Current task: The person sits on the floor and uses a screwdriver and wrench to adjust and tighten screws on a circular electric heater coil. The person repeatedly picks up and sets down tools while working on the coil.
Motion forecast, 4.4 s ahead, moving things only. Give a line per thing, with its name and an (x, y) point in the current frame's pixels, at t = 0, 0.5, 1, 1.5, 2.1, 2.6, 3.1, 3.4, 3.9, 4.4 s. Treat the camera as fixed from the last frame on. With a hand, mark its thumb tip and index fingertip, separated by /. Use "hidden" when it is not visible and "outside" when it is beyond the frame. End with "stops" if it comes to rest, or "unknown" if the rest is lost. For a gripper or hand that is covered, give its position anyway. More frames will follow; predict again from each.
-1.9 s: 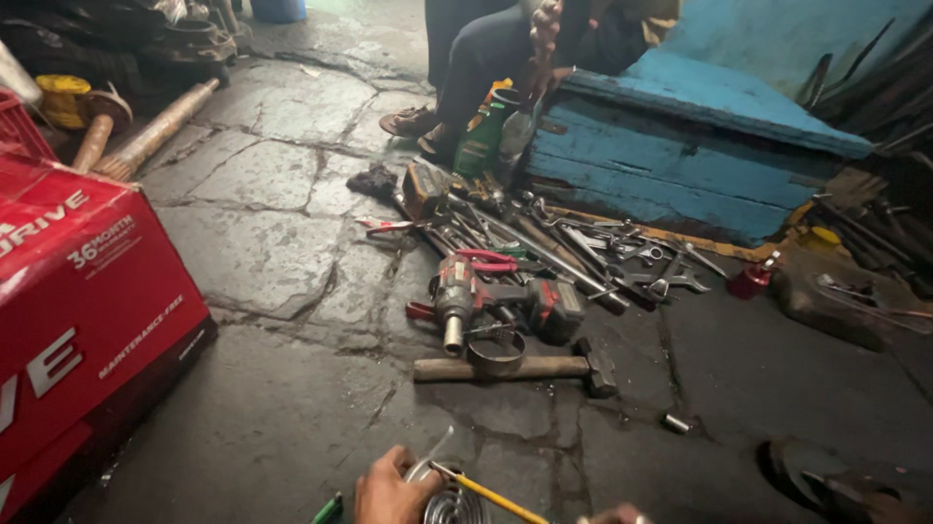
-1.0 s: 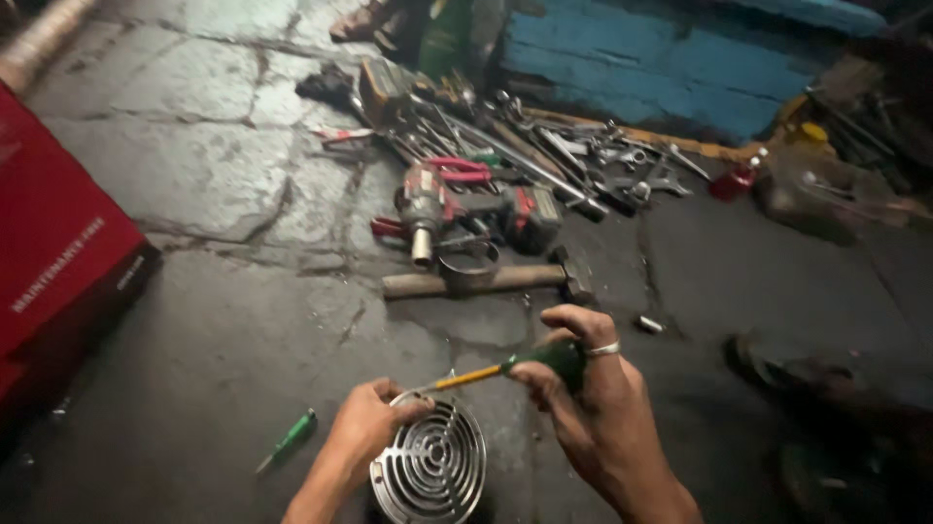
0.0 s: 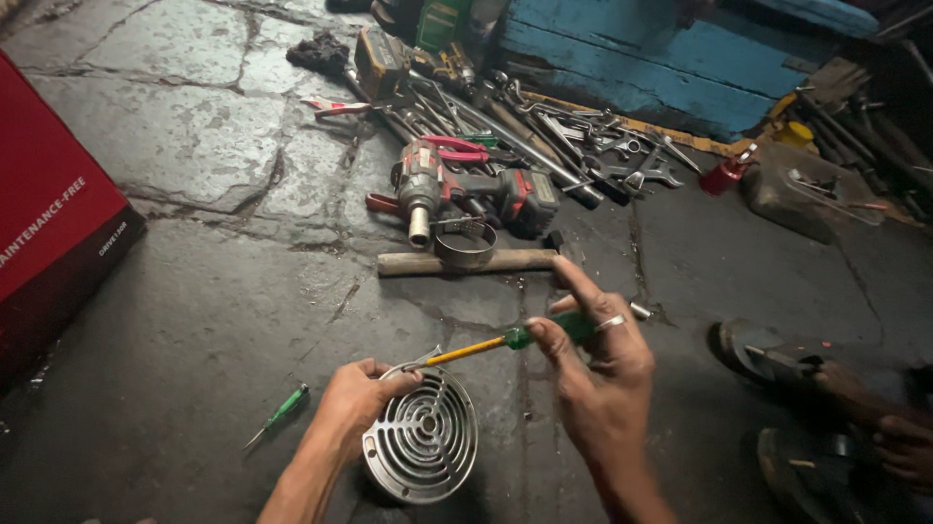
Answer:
round metal coil grille: (421, 435) (422, 432) (417, 425) (422, 424) (424, 428) (429, 429) (431, 431) (435, 437) (437, 435) (440, 430)
left hand: (417, 377)/(408, 377) (416, 377)/(409, 378) (413, 368)/(408, 372) (418, 369)/(413, 371) (418, 369)/(412, 373) (420, 376)/(413, 376) (426, 376)/(417, 376) (433, 388)/(398, 361) (433, 386)/(392, 371) (432, 380)/(396, 372)
right hand: (534, 329)/(561, 265) (533, 319)/(557, 254) (530, 323)/(557, 261) (534, 321)/(555, 266) (583, 304)/(590, 261) (581, 313)/(593, 265) (569, 313)/(583, 267) (581, 322)/(594, 265) (586, 325)/(591, 276) (582, 321)/(589, 273)

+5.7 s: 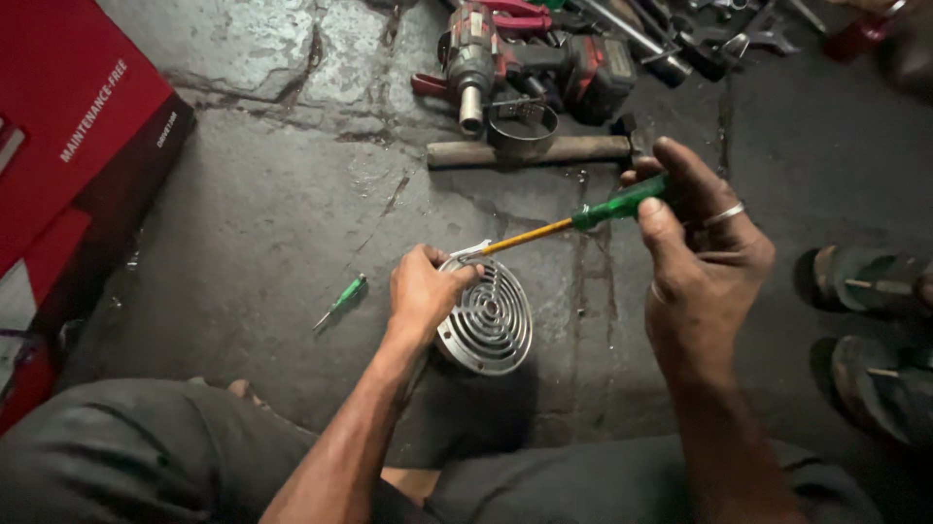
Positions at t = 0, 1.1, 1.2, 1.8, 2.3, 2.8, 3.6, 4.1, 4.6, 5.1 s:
round metal coil grille: (485, 316) (483, 322) (482, 322) (481, 322) (482, 321) (480, 319) (481, 323) (479, 323) (477, 326) (448, 358)
yellow-shaft screwdriver with green handle: (570, 223) (571, 231) (569, 231) (565, 231) (564, 215) (563, 202) (562, 207) (568, 210) (567, 213) (542, 235)
left hand: (479, 271)/(443, 264) (475, 275)/(443, 269) (474, 275)/(443, 271) (474, 275)/(447, 272) (475, 274)/(451, 272) (468, 272)/(444, 276) (467, 275)/(442, 279) (469, 276)/(447, 278) (466, 281)/(443, 286) (450, 308)/(441, 313)
right hand: (649, 203)/(667, 144) (647, 215)/(663, 159) (646, 220)/(661, 162) (645, 208)/(662, 153) (651, 196)/(659, 141) (637, 159)/(647, 125) (651, 182)/(663, 131) (644, 170)/(650, 135) (655, 191)/(671, 136) (610, 205)/(624, 156)

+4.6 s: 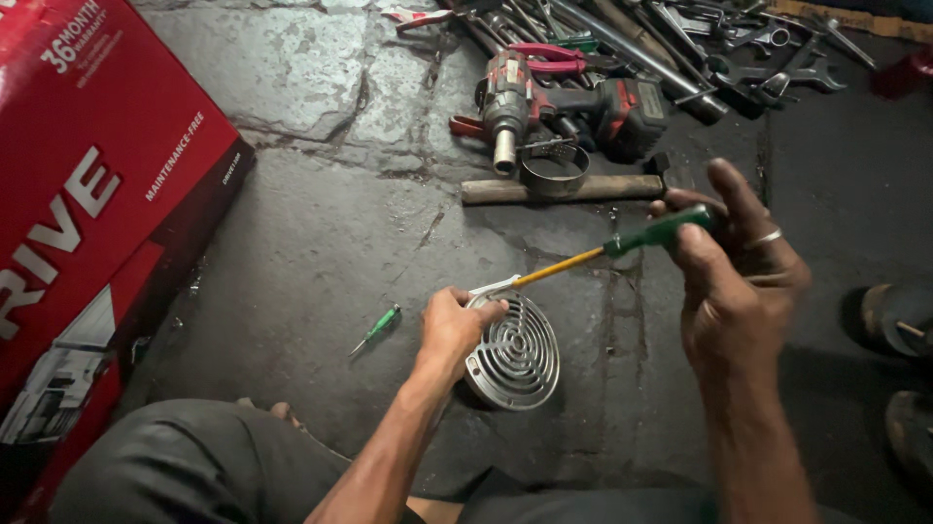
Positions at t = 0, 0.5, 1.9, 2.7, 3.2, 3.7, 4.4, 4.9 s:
round metal coil grille: (513, 351) (490, 382) (491, 378) (498, 385) (497, 382) (496, 382) (498, 379) (496, 389)
yellow-shaft screwdriver with green handle: (601, 252) (576, 272) (581, 276) (609, 289) (610, 308) (606, 305) (612, 297) (617, 301)
left hand: (503, 307)/(481, 310) (487, 332)/(479, 336) (490, 330)/(479, 340) (499, 344)/(471, 336) (495, 343)/(478, 341) (495, 343)/(476, 328) (460, 306)/(473, 324) (468, 338)/(477, 332)
right hand: (690, 234)/(708, 179) (645, 245)/(660, 198) (656, 249)/(640, 225) (638, 287)/(634, 267) (653, 300)/(650, 285) (667, 327)/(644, 295) (670, 309)/(660, 285) (661, 299)/(658, 276)

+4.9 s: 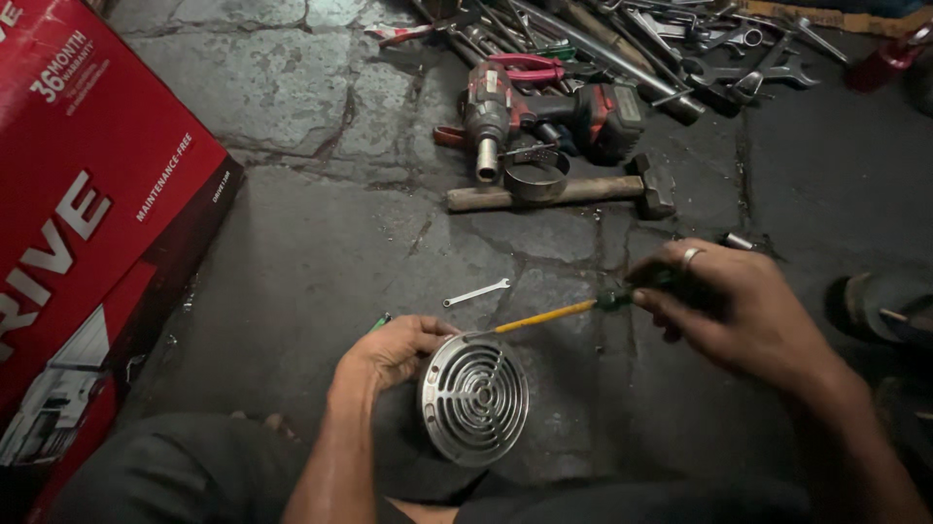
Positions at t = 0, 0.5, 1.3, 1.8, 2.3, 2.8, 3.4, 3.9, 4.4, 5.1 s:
round metal coil grille: (475, 399) (476, 386) (478, 384) (474, 390) (475, 396) (473, 400) (454, 417) (443, 419) (424, 407) (415, 406)
left hand: (453, 344)/(461, 338) (456, 334)/(456, 328) (406, 315)/(409, 308) (469, 333)/(473, 335) (470, 339)/(466, 329) (473, 347)/(473, 334) (467, 348)/(476, 335) (460, 364)/(461, 340) (452, 372)/(437, 349) (468, 382)/(427, 359)
right hand: (636, 303)/(633, 279) (625, 304)/(619, 280) (624, 313)/(615, 289) (629, 312)/(621, 286) (645, 297)/(641, 281) (631, 310)/(636, 275) (459, 327)/(474, 323) (468, 339)/(481, 333) (448, 310)/(450, 305) (419, 311)/(406, 294)

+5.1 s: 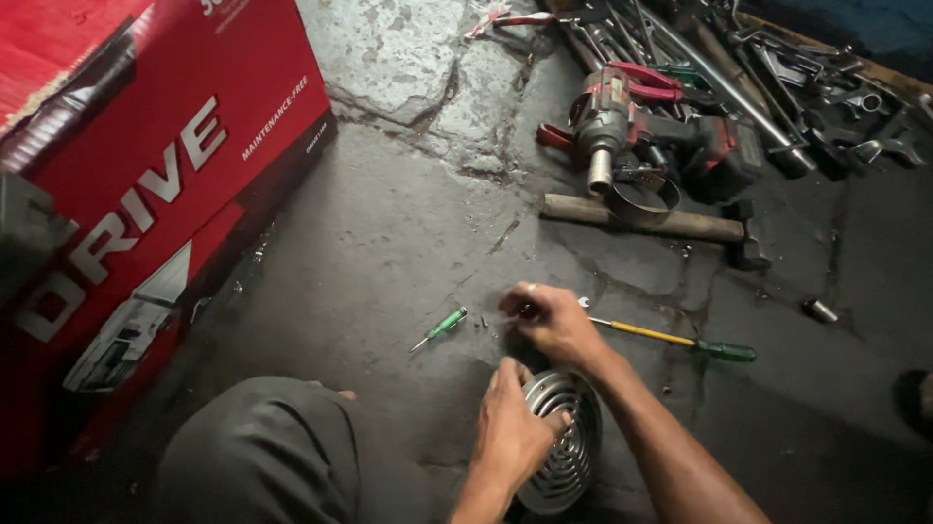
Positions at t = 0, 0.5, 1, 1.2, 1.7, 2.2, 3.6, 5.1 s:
round metal coil grille: (558, 441) (560, 458) (609, 489) (637, 503) (650, 517) (637, 510) (581, 451) (586, 455)
small silver wrench: (561, 304) (540, 319) (624, 401) (627, 427) (620, 432) hidden (556, 335) (555, 344)
small green tester screwdriver: (440, 327) (440, 327) (440, 327) (440, 327) (440, 327) (440, 327) (611, 373) (579, 376)
left hand: (570, 413)/(526, 379) (577, 409)/(554, 375) (585, 487)/(592, 444) (613, 497)/(592, 426) (618, 509)/(615, 445) (603, 501)/(618, 444) (563, 383)/(537, 368) (560, 384)/(535, 370)
right hand: (517, 326)/(507, 306) (559, 324)/(553, 307) (650, 419)/(638, 398) (645, 460)/(627, 432) (661, 461)/(623, 439) (655, 468)/(634, 438) (654, 387)/(638, 375) (589, 383)/(602, 370)

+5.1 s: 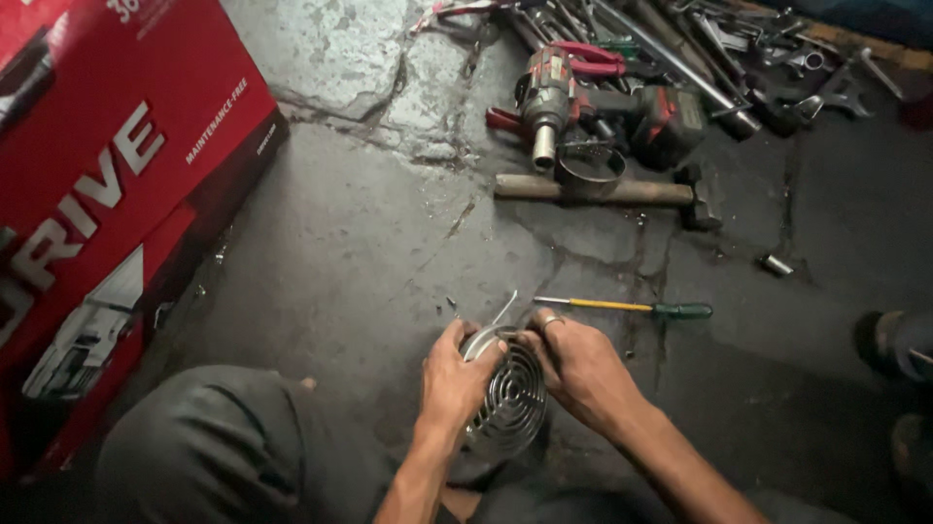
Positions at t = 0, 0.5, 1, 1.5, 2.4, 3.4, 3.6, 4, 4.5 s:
round metal coil grille: (504, 396) (505, 395) (505, 393) (504, 394) (506, 391) (524, 377) (518, 377) (514, 376) (548, 428)
small silver wrench: (501, 310) (505, 307) (504, 306) (504, 307) (497, 308) (479, 310) stops
small green tester screwdriver: (522, 336) (518, 334) (526, 327) (526, 326) (526, 325) (568, 266) stops
left hand: (500, 343)/(479, 335) (500, 341)/(477, 332) (500, 341)/(477, 333) (499, 341)/(476, 333) (501, 346)/(473, 324) (535, 389)/(514, 344) (535, 389)/(512, 346) (525, 386)/(508, 348) (549, 456)/(547, 413)
right hand: (522, 337)/(533, 324) (511, 348)/(514, 323) (516, 332)/(518, 320) (515, 327)/(524, 313) (517, 337)/(517, 324) (563, 348)/(568, 337) (544, 365)/(549, 353) (532, 369)/(540, 362) (560, 319)/(559, 313)

